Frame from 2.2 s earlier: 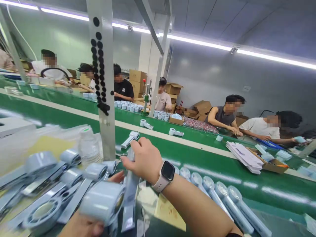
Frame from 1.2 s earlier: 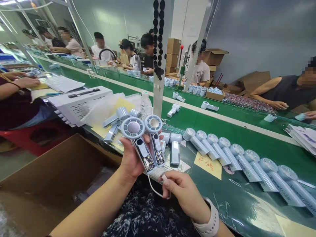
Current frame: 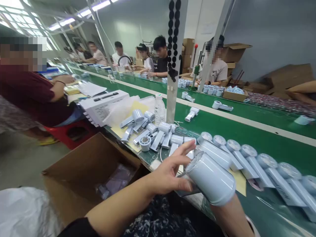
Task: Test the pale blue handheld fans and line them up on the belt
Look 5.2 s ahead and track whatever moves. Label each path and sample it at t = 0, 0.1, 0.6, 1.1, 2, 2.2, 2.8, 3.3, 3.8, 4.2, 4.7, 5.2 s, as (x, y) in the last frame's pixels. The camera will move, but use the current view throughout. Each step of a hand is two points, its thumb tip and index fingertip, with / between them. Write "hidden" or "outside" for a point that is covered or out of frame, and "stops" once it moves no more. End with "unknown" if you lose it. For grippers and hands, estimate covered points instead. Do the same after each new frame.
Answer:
pale blue handheld fan: (207, 176) (189, 159) (171, 148) (178, 156) (184, 163) (185, 160) (183, 156) (201, 168) (199, 162) (220, 175) (222, 180) (221, 179)
pale blue handheld fan: (213, 155) (222, 174) (209, 170) (208, 169) (213, 173) (215, 173) (229, 176) (237, 187) (246, 183) (286, 207) (254, 201) (260, 197)
left hand: (192, 188)/(196, 167) (185, 161)/(188, 157) (179, 160)/(179, 146) (185, 167)/(184, 159) (190, 178)/(190, 179) (191, 171)/(190, 167) (190, 166)/(188, 162) (205, 171)/(202, 164) (212, 184)/(208, 169) (232, 194)/(228, 185) (239, 210)/(230, 189) (223, 187)/(223, 170)
right hand: (201, 182)/(198, 166) (203, 186)/(200, 173) (206, 181)/(198, 170) (207, 179)/(197, 168) (210, 185)/(203, 177) (213, 182)/(204, 175) (221, 188)/(218, 177) (250, 185)/(222, 184) (258, 187)/(238, 179) (315, 212)/(278, 199) (262, 193)/(247, 200) (275, 200)/(255, 186)

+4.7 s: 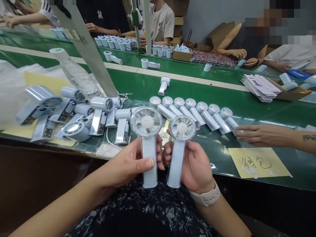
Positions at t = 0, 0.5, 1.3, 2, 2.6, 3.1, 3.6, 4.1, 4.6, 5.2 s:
pale blue handheld fan: (148, 142) (155, 139) (144, 138) hidden hidden hidden (69, 149) hidden (63, 150) (175, 139)
pale blue handheld fan: (179, 146) (185, 140) (170, 142) hidden hidden (201, 149) (98, 140) (97, 134) (112, 134) (150, 146)
left hand: (156, 163)/(161, 145) (154, 147)/(160, 130) (149, 146)/(150, 138) unknown
right hand: (185, 137)/(174, 148) (193, 138)/(184, 132) (178, 133)/(170, 130) unknown

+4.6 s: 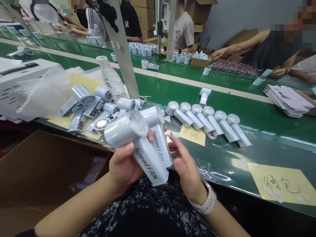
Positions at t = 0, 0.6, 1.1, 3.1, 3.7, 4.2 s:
pale blue handheld fan: (138, 144) (204, 145) (200, 140) (305, 149) stops
pale blue handheld fan: (158, 134) (183, 148) (197, 156) hidden outside outside
pale blue handheld fan: (142, 124) (142, 124) (142, 124) (121, 129) (117, 127) (108, 129)
pale blue handheld fan: (204, 95) (204, 95) (204, 95) (221, 94) (132, 121) (124, 118)
white charging cable: (154, 153) (154, 153) (154, 153) (154, 153) (160, 151) (133, 175)
left hand: (134, 146)/(151, 144) (189, 142)/(176, 149) (189, 168)/(174, 168) (131, 139)/(130, 128) (95, 130)/(125, 128) (68, 128)/(122, 129)
right hand: (171, 159)/(166, 137) (190, 146)/(181, 137) (189, 141)/(190, 135) (230, 100)/(226, 101) (169, 135)/(167, 133) (136, 169)/(138, 176)

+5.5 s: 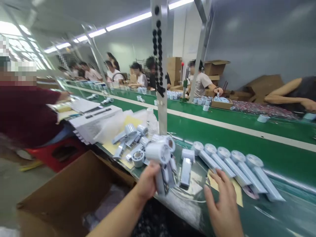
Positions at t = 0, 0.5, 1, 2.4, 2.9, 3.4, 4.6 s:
pale blue handheld fan: (158, 163) (173, 173) (176, 177) (178, 175) (178, 178) (186, 190) (190, 182)
pale blue handheld fan: (168, 155) hidden hidden (202, 189) (205, 192) (209, 195) (220, 193)
left hand: (161, 163)/(170, 159) (166, 161)/(177, 174) (183, 196)/(182, 183) (184, 184)/(182, 179) (182, 190)/(180, 179) (184, 191)/(183, 183) (193, 186)/(193, 171)

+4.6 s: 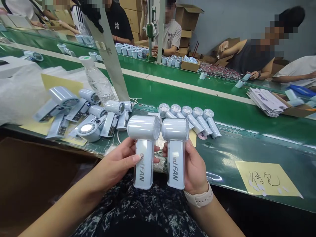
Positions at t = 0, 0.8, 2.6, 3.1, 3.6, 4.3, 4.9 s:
pale blue handheld fan: (144, 148) (149, 153) (48, 143) (164, 145) (212, 146) (275, 147) (275, 147)
pale blue handheld fan: (176, 149) (175, 154) (220, 167) (181, 157) (240, 154) (293, 152) (293, 152)
pale blue handheld fan: (113, 116) (113, 116) (113, 116) (113, 116) (110, 112) (134, 130) (159, 135)
pale blue handheld fan: (144, 124) (144, 124) (144, 124) (144, 124) (144, 124) (144, 124) (161, 119)
left hand: (145, 152)/(150, 136) (147, 161)/(153, 139) (83, 143)/(95, 138) (168, 155)/(162, 118) (118, 109)/(104, 107) (141, 122)/(139, 129) (167, 134)/(161, 132)
right hand: (186, 138)/(175, 133) (182, 143)/(170, 141) (185, 174)/(182, 159) (155, 172)/(172, 126) unknown

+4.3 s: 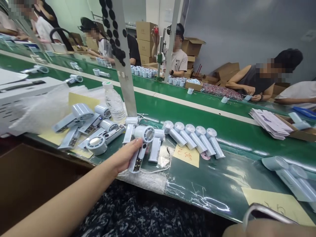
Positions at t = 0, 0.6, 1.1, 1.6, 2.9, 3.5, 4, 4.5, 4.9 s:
pale blue handheld fan: (141, 146) (164, 153) (136, 138) (106, 144) (84, 155) (126, 146) (130, 157) (131, 159) (132, 156)
pale blue handheld fan: (156, 144) (164, 136) (148, 137) (133, 133) (128, 139) (171, 161) (167, 161) (164, 161) (167, 163)
white charging cable: (156, 171) (156, 171) (157, 170) (114, 204) (129, 202) (144, 179) hidden hidden hidden
left hand: (149, 139)/(145, 145) (171, 152)/(166, 149) (137, 141)/(144, 137) (81, 142)/(124, 144) (52, 152)/(116, 148) (131, 151)/(140, 149) (138, 177)/(144, 156) (138, 178)/(145, 155) (142, 168)/(144, 154)

